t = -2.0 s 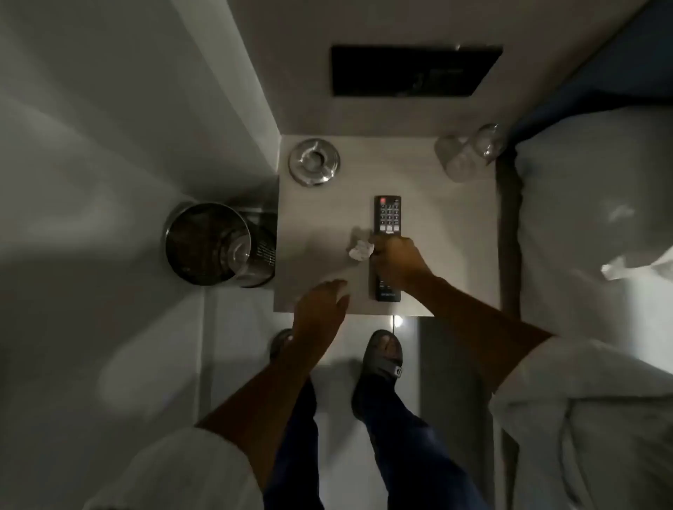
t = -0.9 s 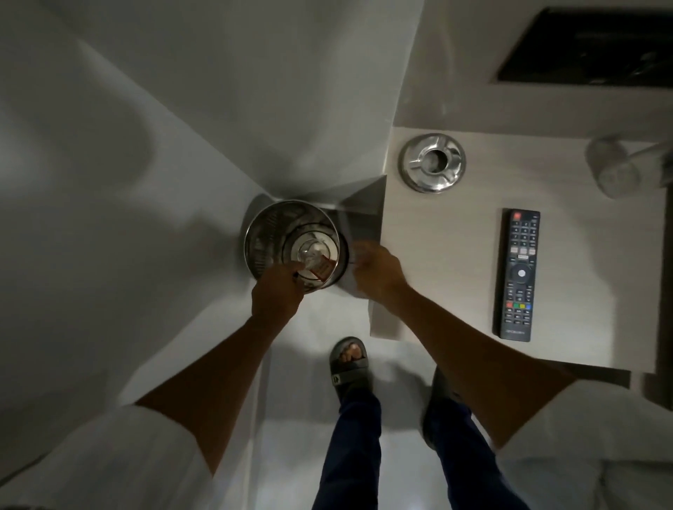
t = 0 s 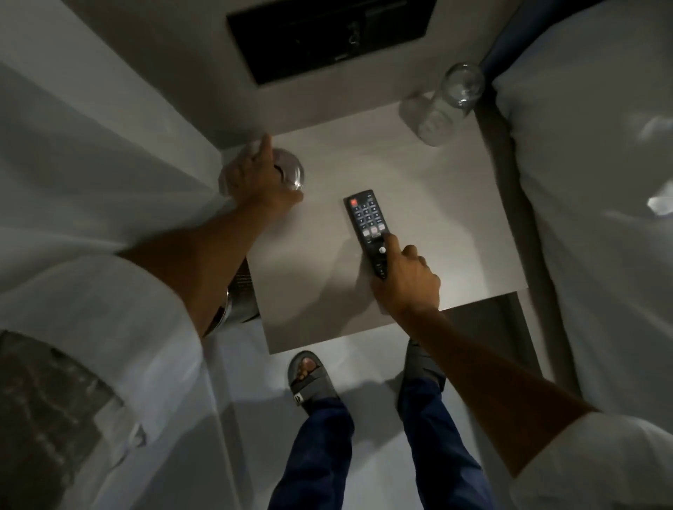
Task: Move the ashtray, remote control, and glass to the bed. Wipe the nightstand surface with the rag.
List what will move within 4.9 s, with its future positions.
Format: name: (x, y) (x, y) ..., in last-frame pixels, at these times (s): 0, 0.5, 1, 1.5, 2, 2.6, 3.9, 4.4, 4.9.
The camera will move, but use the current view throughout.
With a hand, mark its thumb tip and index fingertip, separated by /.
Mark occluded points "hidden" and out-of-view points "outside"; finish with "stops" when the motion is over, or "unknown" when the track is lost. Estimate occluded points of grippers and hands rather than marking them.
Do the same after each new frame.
round metal ashtray: (278, 172) (476, 276) outside outside stops
black remote control: (377, 242) (566, 309) outside outside outside outside hidden hidden hidden
clear drinking glass: (450, 104) (450, 104) (450, 104) (450, 104) (451, 103) outside hidden hidden hidden
left hand: (301, 193)/(261, 137) (505, 323)/(494, 243) outside (657, 268)/(672, 250) (479, 109)/(463, 60) outside/(632, 195) (243, 507)/(201, 458) outside outside
right hand: (374, 275)/(388, 237) (544, 345)/(581, 321) outside outside (545, 209)/(538, 174) outside (308, 470)/(291, 419) outside outside

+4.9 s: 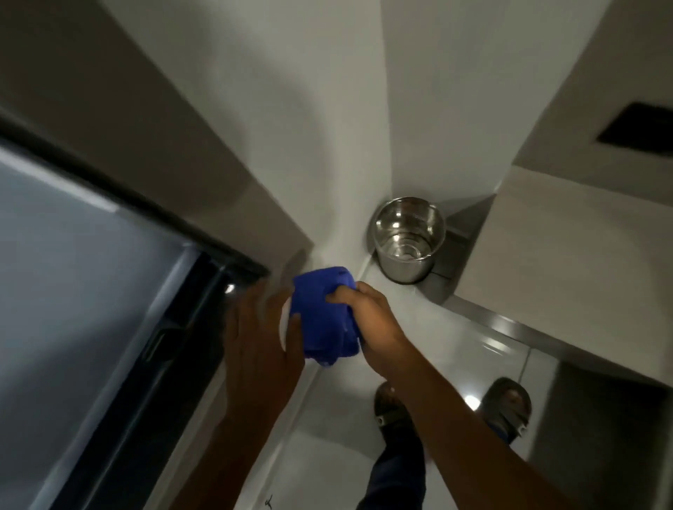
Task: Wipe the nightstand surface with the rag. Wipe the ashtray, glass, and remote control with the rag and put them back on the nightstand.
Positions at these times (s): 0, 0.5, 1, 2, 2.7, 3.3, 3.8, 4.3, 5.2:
blue rag: (325, 314) (604, 354) (667, 339) outside outside outside (552, 200) (500, 283) outside
left hand: (302, 313)/(281, 294) (576, 335)/(560, 306) (515, 290)/(515, 269) (506, 293)/(507, 265) (504, 294)/(506, 265) (504, 294)/(506, 265) (502, 292)/(501, 269) (459, 278)/(453, 265) (649, 355)/(664, 334)
right hand: (326, 298)/(334, 300) (588, 348)/(588, 343) (622, 339)/(656, 328) (654, 330)/outside (642, 270)/(672, 258) (658, 247)/outside (525, 211)/(536, 193) (479, 322)/(483, 277) outside

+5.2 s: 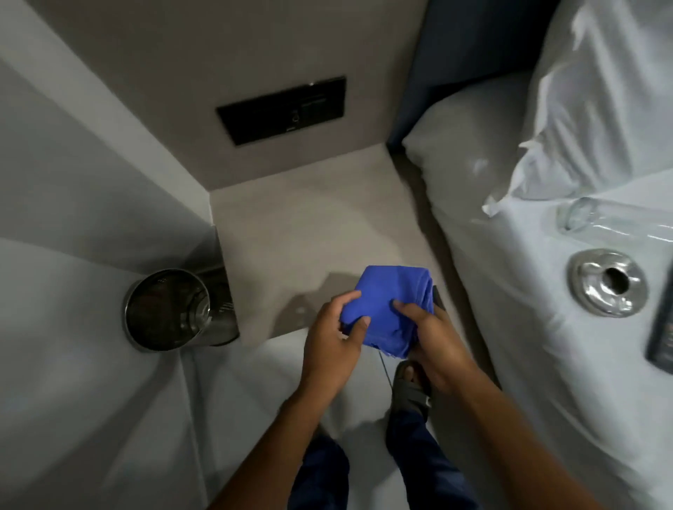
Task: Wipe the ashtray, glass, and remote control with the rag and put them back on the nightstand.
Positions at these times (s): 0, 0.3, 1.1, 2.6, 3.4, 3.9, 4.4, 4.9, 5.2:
round metal ashtray: (609, 282) (609, 282) (553, 272) (240, 210) stops
clear drinking glass: (615, 223) (615, 223) (615, 223) (615, 223) (615, 223) (637, 222) (533, 247) (394, 226) (355, 246)
blue rag: (389, 307) (605, 296) (606, 283) (333, 296) (535, 273) outside (595, 225) (439, 234) (387, 203)
left hand: (366, 317)/(363, 292) (541, 288)/(541, 257) (548, 282)/(545, 256) (231, 222)/(224, 210) (523, 272)/(513, 237) (624, 238)/(659, 193) (559, 230)/(534, 245) (402, 209)/(397, 221) (368, 242)/(361, 238)
right hand: (389, 304)/(386, 295) (604, 296)/(631, 287) (604, 318)/(591, 270) (357, 311)/(323, 284) (537, 256)/(536, 251) outside (590, 226)/(612, 189) (431, 252)/(446, 200) (387, 237)/(381, 181)

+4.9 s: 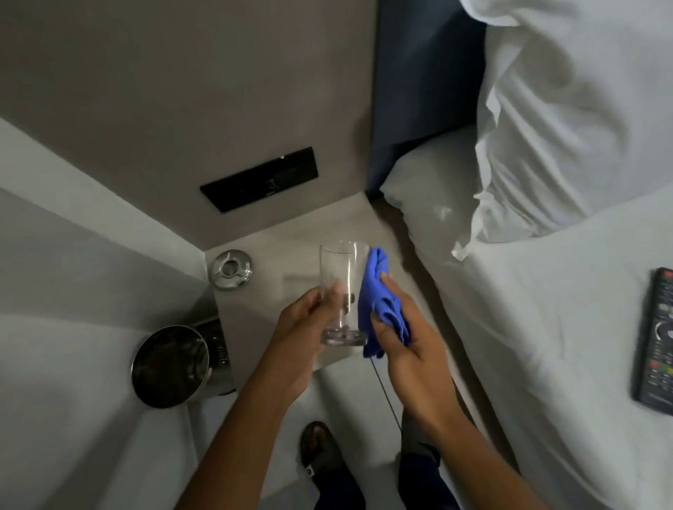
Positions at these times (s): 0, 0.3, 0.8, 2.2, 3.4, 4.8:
black remote control: (659, 339) (659, 339) (659, 339) (659, 339) (627, 315) (290, 333)
clear drinking glass: (344, 293) (316, 312) (296, 299) (339, 210) stops
blue rag: (381, 301) (328, 279) (341, 302) (472, 314) outside (372, 342)
left hand: (343, 283)/(350, 285) (320, 311)/(322, 301) (281, 293)/(309, 304) (355, 219)/(335, 190) (645, 374)/(624, 327) (307, 343)/(294, 320)
right hand: (377, 317)/(382, 270) (333, 308)/(320, 261) (338, 320)/(341, 276) (474, 316)/(473, 294) outside (372, 348)/(363, 332)

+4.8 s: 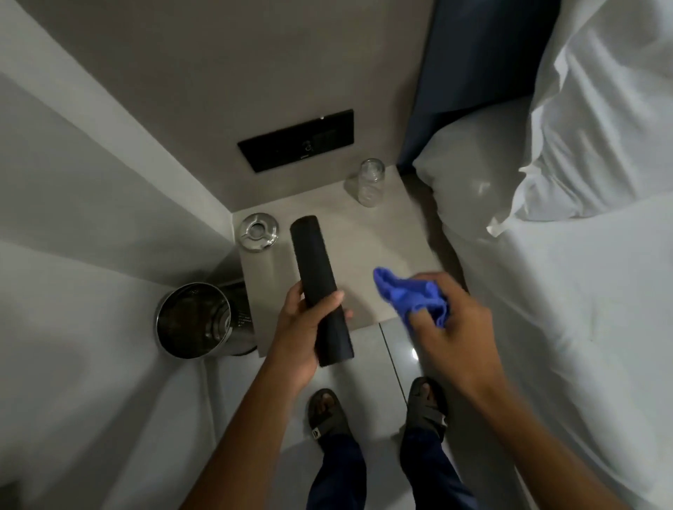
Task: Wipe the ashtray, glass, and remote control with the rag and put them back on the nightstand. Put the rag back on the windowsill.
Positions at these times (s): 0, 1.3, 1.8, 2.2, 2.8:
black remote control: (321, 290) (332, 276) (338, 271) stops
blue rag: (412, 298) (428, 327) (438, 325) (297, 370) outside
left hand: (342, 296)/(329, 276) (352, 278)/(322, 284) (362, 282)/(347, 286) (282, 409)/(278, 383) outside
right hand: (411, 304)/(404, 287) (430, 317)/(425, 315) (442, 312)/(439, 302) (330, 374)/(321, 369) outside

